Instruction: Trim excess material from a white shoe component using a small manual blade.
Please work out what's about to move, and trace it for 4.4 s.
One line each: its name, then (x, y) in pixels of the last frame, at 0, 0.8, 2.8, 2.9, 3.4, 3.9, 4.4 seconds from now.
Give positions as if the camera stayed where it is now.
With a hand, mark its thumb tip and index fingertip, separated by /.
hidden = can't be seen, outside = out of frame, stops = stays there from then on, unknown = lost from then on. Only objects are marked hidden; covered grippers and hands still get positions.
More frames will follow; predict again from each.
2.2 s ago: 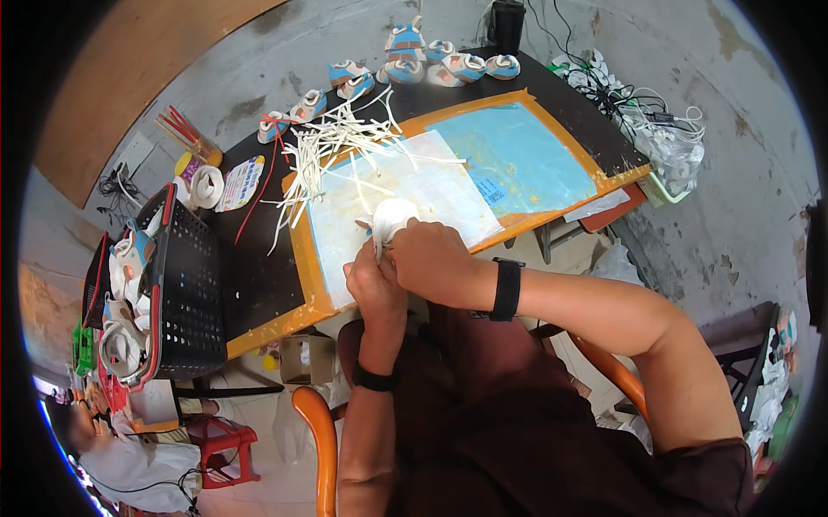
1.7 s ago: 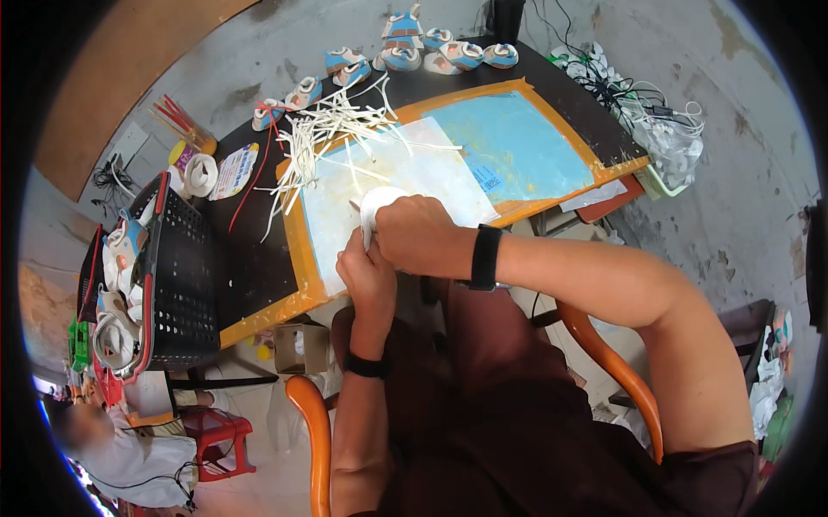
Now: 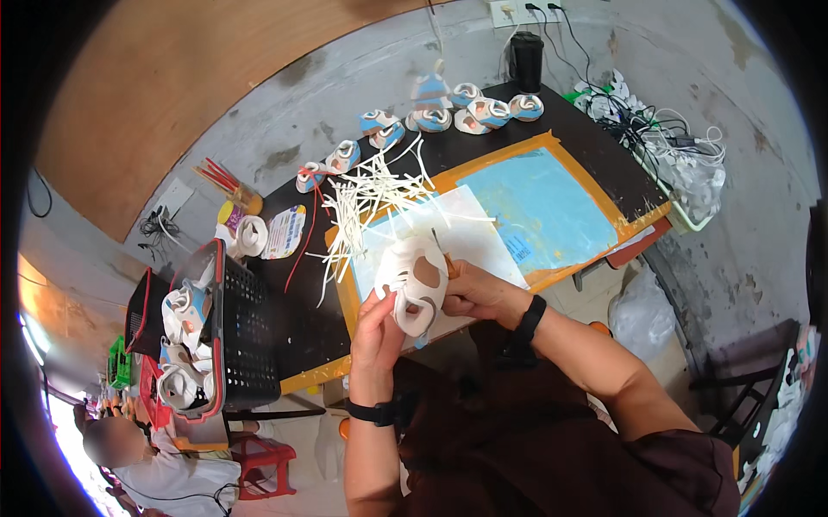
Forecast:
white shoe upper with brown and blue patches: (415, 280) (424, 272) (420, 275) (421, 275) (415, 268) (446, 285) (441, 290)
small blade tool with orange handle: (446, 258) hidden (454, 233) (455, 233) (457, 230) (450, 260) (457, 265)
left hand: (392, 289)/(400, 269) (406, 282)/(407, 266) (414, 287)/(422, 276) (414, 288)/(422, 277) (425, 289)/(424, 274) (455, 310)/(448, 295) (424, 298)/(424, 282)
right hand: (433, 291)/(437, 292) (434, 254)/(424, 259) (443, 250)/(441, 256) (444, 249)/(443, 256) (441, 244)/(440, 244) (456, 265)/(444, 248) (461, 273)/(455, 261)

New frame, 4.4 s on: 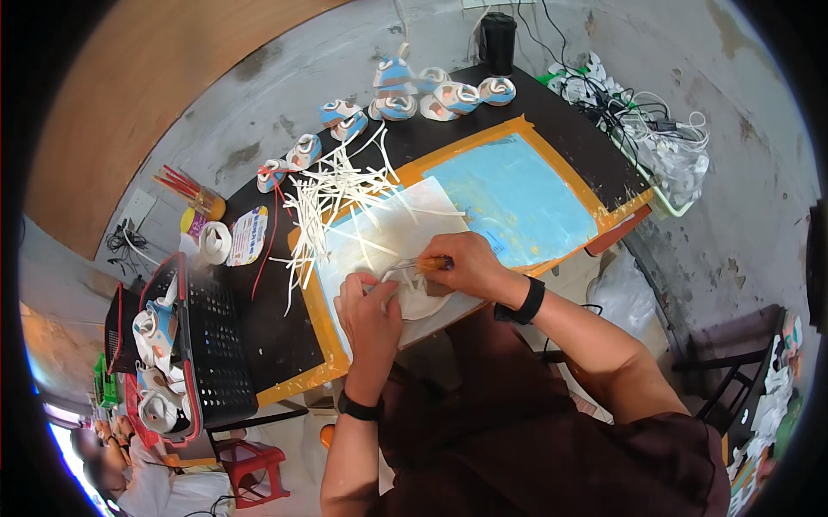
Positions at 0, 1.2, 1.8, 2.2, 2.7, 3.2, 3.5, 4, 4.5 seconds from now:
white shoe upper with brown and blue patches: (411, 291) (411, 284) (389, 272) (384, 276) (389, 278) (399, 290) stops
small blade tool with orange handle: (427, 264) (424, 259) (434, 248) (403, 283) (404, 285) (405, 274) (408, 255) (405, 277) (403, 269)
left hand: (394, 300)/(393, 284) (398, 279)/(393, 272) (386, 286)/(387, 274) (380, 290)/(385, 277) (384, 287)/(389, 277) (384, 286)/(394, 274) (378, 282)/(392, 272) stops
right hand: (432, 272)/(425, 260) (425, 270)/(424, 257) (420, 257)/(421, 253) (406, 288)/(405, 275) (412, 289)/(415, 278) (407, 283)/(413, 273) (409, 273)/(410, 268) (415, 285)/(405, 274) (409, 276)/(411, 261)

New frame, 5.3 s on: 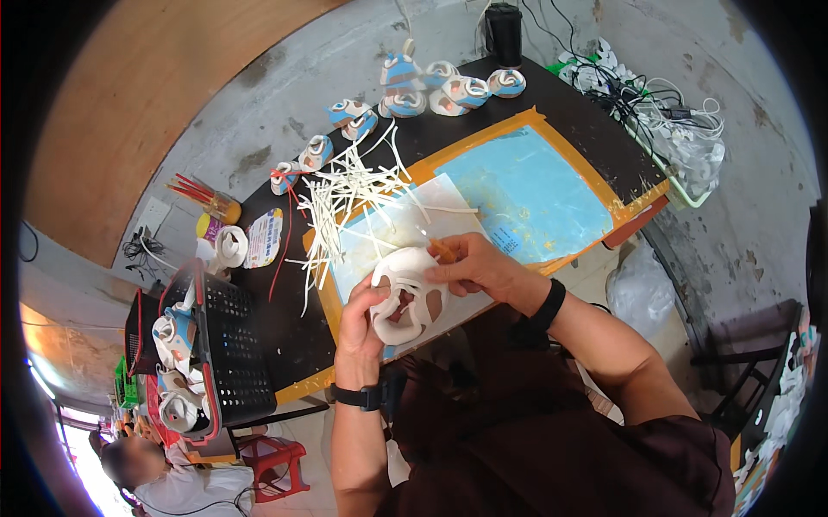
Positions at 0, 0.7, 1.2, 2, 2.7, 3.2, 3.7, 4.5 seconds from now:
white shoe upper with brown and blue patches: (408, 292) (402, 289) (406, 277) (411, 279) (406, 274) (403, 275) (409, 278) (407, 281)
small blade tool with orange handle: (439, 248) (437, 252) (430, 248) (423, 245) (434, 232) (424, 260) (411, 266) (418, 261)
left hand: (380, 289)/(396, 268) (393, 298)/(401, 279) (409, 288)/(398, 280) (400, 286)/(397, 285) (386, 274)/(396, 273) (391, 272)/(401, 266) (407, 275)/(410, 270) (402, 277)/(406, 270)
right hand: (428, 270)/(429, 265) (428, 286)/(428, 276) (418, 277)/(420, 270) (417, 272)/(410, 259) (423, 251)/(422, 235) (413, 269)/(418, 259) (415, 276)/(426, 269) (418, 275)/(430, 267)

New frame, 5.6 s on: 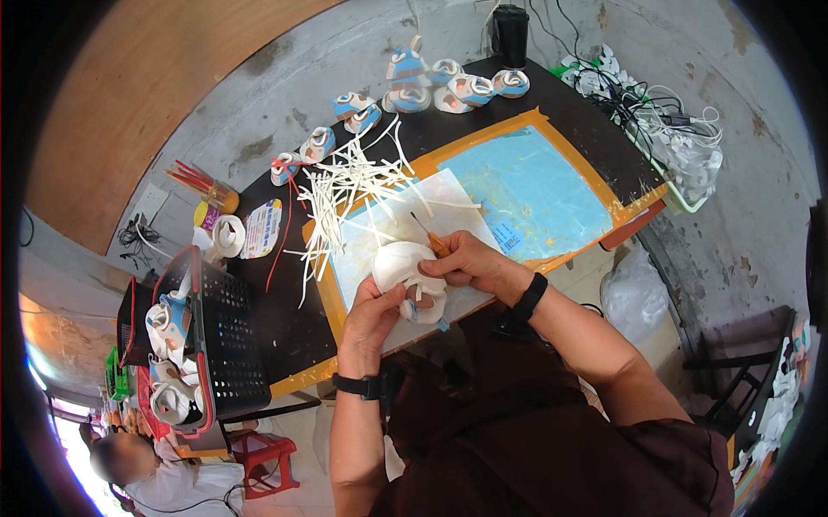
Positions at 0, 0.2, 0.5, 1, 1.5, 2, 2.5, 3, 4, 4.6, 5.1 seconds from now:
white shoe upper with brown and blue patches: (410, 278) (414, 269) (413, 270) (414, 263) (408, 259) (407, 259) (388, 272) (393, 283) (402, 279) stops
small blade tool with orange handle: (435, 240) (443, 236) (440, 238) (445, 235) (445, 239) (446, 236) (433, 237) (408, 265) (413, 279) (415, 266) (417, 281)
left hand: (406, 288)/(408, 260) (403, 276)/(387, 250) (409, 279)/(403, 272) (416, 282)/(411, 272) (407, 288)/(408, 279) (402, 294)/(406, 296) (381, 296)/(360, 271) (430, 318)/(433, 299) (386, 291)/(386, 275) (388, 277)/(381, 272) (389, 279)/(382, 280)
right hand: (422, 267)/(422, 267) (424, 260)/(426, 258) (423, 259)/(426, 259) (426, 254)/(429, 256) (426, 261)/(423, 261) (430, 251)/(427, 253) (425, 263)/(412, 253) (404, 281)/(414, 272) (426, 280)/(415, 274) (432, 265)/(405, 266) (427, 281)/(403, 277)

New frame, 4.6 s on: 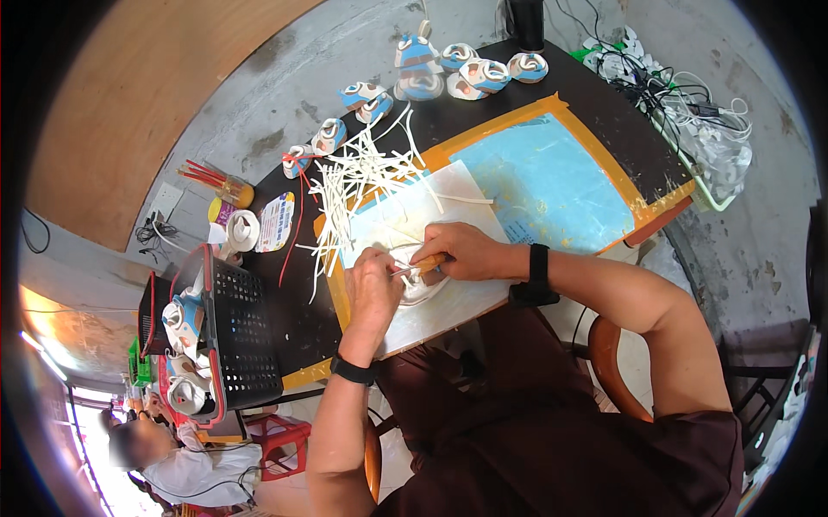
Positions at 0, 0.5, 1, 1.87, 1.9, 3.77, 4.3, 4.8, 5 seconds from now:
white shoe upper with brown and blue patches: (414, 277) (414, 278) (408, 281) (402, 282) (401, 282) (397, 294) (398, 292) (406, 292) (408, 294)
small blade tool with orange handle: (424, 264) (426, 279) (428, 286) (423, 290) (422, 290) (415, 305) (428, 308) (432, 306) (435, 303)
left hand: (398, 274)/(390, 269) (398, 277)/(391, 278) (390, 277)/(385, 275) (392, 276)/(389, 274) (392, 275)/(388, 274) (364, 278)/(366, 279) (383, 292)/(379, 275) (383, 307)/(387, 288) (388, 310)/(395, 287)
right hand: (442, 262)/(414, 264) (436, 279)/(412, 275) (444, 278)/(412, 275) (433, 284)/(404, 272) (433, 285)/(404, 273) (437, 292)/(403, 287) (438, 296)/(407, 285) (438, 295)/(412, 285) (439, 295)/(415, 285)

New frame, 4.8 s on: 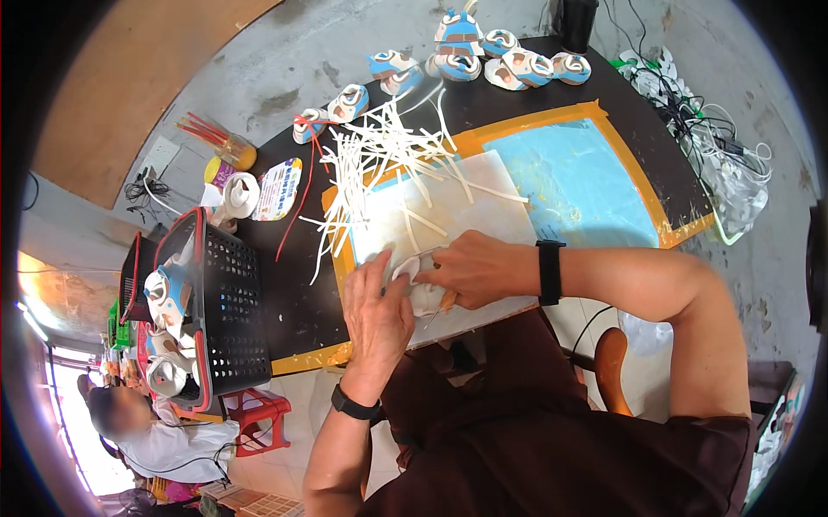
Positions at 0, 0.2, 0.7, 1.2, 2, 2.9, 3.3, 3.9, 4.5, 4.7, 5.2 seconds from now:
small blade tool with orange handle: (446, 301) (450, 299) (439, 284) (435, 277) (444, 258) (421, 259) (418, 271) (415, 273) stops
left hand: (394, 298)/(402, 278) (399, 302)/(410, 277) (415, 293)/(415, 266) (421, 294)/(407, 293) (427, 299)/(410, 292) (424, 289)/(404, 294) (408, 289)/(398, 290) (401, 288)/(389, 296) (403, 288)/(391, 292) (402, 290)/(391, 296) (406, 292)/(392, 289)
right hand: (454, 291)/(427, 277) (456, 291)/(431, 277) (452, 281)/(434, 278) (441, 283)/(434, 276) (445, 270)/(443, 266) (419, 264)/(430, 268) (420, 275)/(422, 271) (421, 284)/(418, 271) (424, 281)/(418, 269) (423, 283)/(419, 271) (419, 288)/(417, 277)

